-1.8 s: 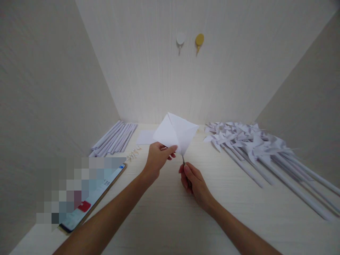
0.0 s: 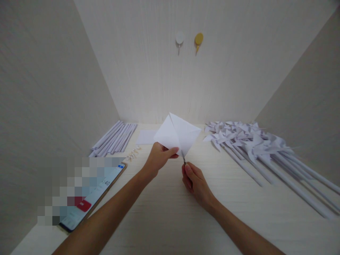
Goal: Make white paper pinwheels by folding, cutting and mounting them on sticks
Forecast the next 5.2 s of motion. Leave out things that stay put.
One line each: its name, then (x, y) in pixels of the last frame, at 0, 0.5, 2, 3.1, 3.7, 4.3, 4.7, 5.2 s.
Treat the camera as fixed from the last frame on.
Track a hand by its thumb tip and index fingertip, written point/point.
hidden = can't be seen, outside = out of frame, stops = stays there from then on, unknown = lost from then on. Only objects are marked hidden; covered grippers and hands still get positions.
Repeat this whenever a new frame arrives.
creased white paper square: (177, 133) (177, 133) (183, 140) (185, 144) (185, 143) (174, 149) (178, 151) (175, 151)
small metal thread snips: (186, 168) (186, 167) (188, 167) (190, 169) (190, 167) (200, 159) (196, 159) (194, 160)
left hand: (182, 148)/(179, 150) (181, 149)/(179, 149) (184, 156)/(184, 156) (187, 159)/(184, 161) (187, 159)/(185, 161) (178, 157)/(179, 154) (181, 161)/(180, 157) (183, 161)/(182, 156)
right hand: (184, 163)/(185, 176) (184, 163)/(184, 175) (186, 162)/(186, 174) (188, 161)/(185, 172) (187, 161)/(186, 172) (185, 160)/(191, 164) (184, 160)/(189, 170) (183, 162)/(189, 171)

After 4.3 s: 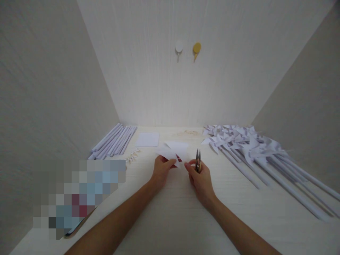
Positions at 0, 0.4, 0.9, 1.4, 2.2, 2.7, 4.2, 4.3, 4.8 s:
creased white paper square: (174, 152) (177, 154) (174, 154) (171, 152) (167, 151) (169, 151) (173, 152) (173, 153) (164, 150)
small metal thread snips: (198, 161) (195, 162) (192, 163) (191, 163) (193, 163) (192, 163) (196, 161) (195, 161) (188, 159)
right hand: (184, 163)/(190, 167) (183, 163)/(188, 172) (182, 164)/(188, 174) (181, 166)/(183, 171) (181, 166)/(181, 168) (179, 167)/(181, 169) (183, 164)/(187, 169) (183, 164)/(187, 169) (187, 160)/(181, 165)

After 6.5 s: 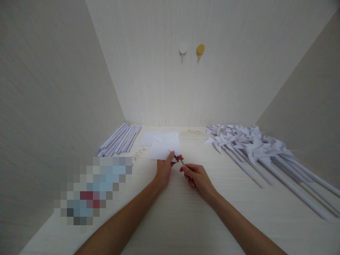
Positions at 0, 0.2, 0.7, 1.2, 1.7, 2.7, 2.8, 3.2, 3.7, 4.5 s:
creased white paper square: (165, 146) (164, 146) (161, 146) (176, 149) (180, 149) (179, 146) (180, 146) (179, 149) (170, 147) (175, 149)
small metal thread snips: (184, 165) (184, 165) (183, 161) (197, 161) (203, 159) (200, 158) (197, 159) (196, 159) stops
left hand: (175, 152)/(176, 154) (175, 152)/(176, 153) (173, 151)/(172, 150) (184, 157)/(181, 152) (175, 152)/(175, 152) (183, 157)/(182, 155) (184, 158)/(183, 155) (184, 159)/(182, 158) (177, 153)/(174, 154) (180, 154)/(175, 157)
right hand: (182, 167)/(180, 172) (181, 167)/(180, 172) (179, 168)/(182, 170) (182, 165)/(187, 168) (191, 159)/(194, 163) (188, 159)/(191, 161) (187, 160)/(192, 165) (187, 161)/(191, 169) (182, 166)/(184, 169) (184, 164)/(184, 166)

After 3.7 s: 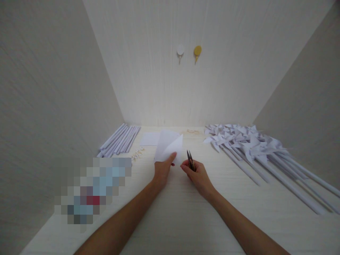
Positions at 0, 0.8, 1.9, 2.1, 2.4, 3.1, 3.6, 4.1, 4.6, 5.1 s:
creased white paper square: (169, 147) (173, 148) (177, 150) (177, 151) (177, 149) (164, 146) stops
small metal thread snips: (191, 161) (193, 160) (194, 159) (194, 159) (194, 159) (188, 164) (182, 166) (183, 165) (182, 165) (187, 161)
left hand: (176, 153)/(173, 153) (179, 154)/(174, 157) (182, 156)/(180, 156) (182, 157)/(181, 155) (183, 157)/(181, 155) (174, 151)/(172, 150) (173, 151)/(172, 150) (174, 151)/(174, 151) (174, 151)/(174, 150) (174, 151)/(171, 150)
right hand: (181, 165)/(182, 168) (182, 163)/(183, 166) (182, 162)/(187, 166) (182, 162)/(187, 167) (182, 162)/(187, 167) (186, 159)/(180, 163) (179, 164)/(177, 170) (180, 164)/(178, 171) (179, 164)/(179, 171) (183, 161)/(182, 167)

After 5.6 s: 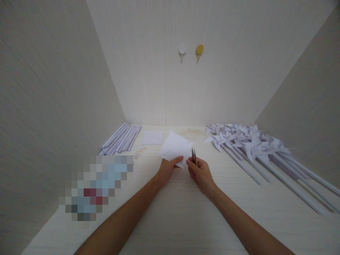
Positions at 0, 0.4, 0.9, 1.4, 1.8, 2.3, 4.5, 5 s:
creased white paper square: (176, 148) (175, 147) (174, 146) (176, 147) (182, 147) (175, 148) (182, 152) (181, 152)
small metal thread snips: (194, 158) (191, 159) (191, 159) (193, 159) (203, 156) (201, 158) hidden hidden
left hand: (183, 156)/(181, 150) (183, 156)/(181, 149) (182, 156)/(180, 149) (177, 150)/(175, 148) (180, 153)/(178, 151) (182, 155)/(180, 147) (186, 161)/(182, 151) (186, 160)/(181, 150)
right hand: (186, 160)/(188, 164) (183, 163)/(187, 166) (183, 165)/(186, 165) (183, 162)/(189, 166) (193, 155)/(195, 160) (200, 152)/(197, 156) unknown

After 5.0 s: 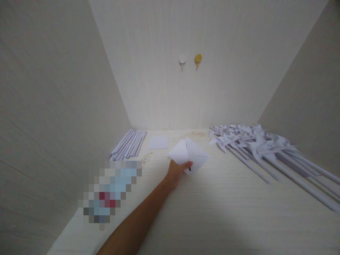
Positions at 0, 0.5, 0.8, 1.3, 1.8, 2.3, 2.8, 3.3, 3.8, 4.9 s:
creased white paper square: (188, 154) (187, 154) (189, 155) (196, 162) (179, 148) (184, 151) (178, 151) (181, 150) stops
small metal thread snips: hidden hidden hidden hidden (207, 159) (202, 161) (201, 162) (204, 161) stops
left hand: (193, 162)/(188, 153) (192, 161)/(187, 151) (194, 162)/(190, 153) (200, 170)/(196, 159) (186, 154)/(182, 150) (193, 159)/(191, 157) (187, 155)/(184, 151) (189, 157)/(186, 152) stops

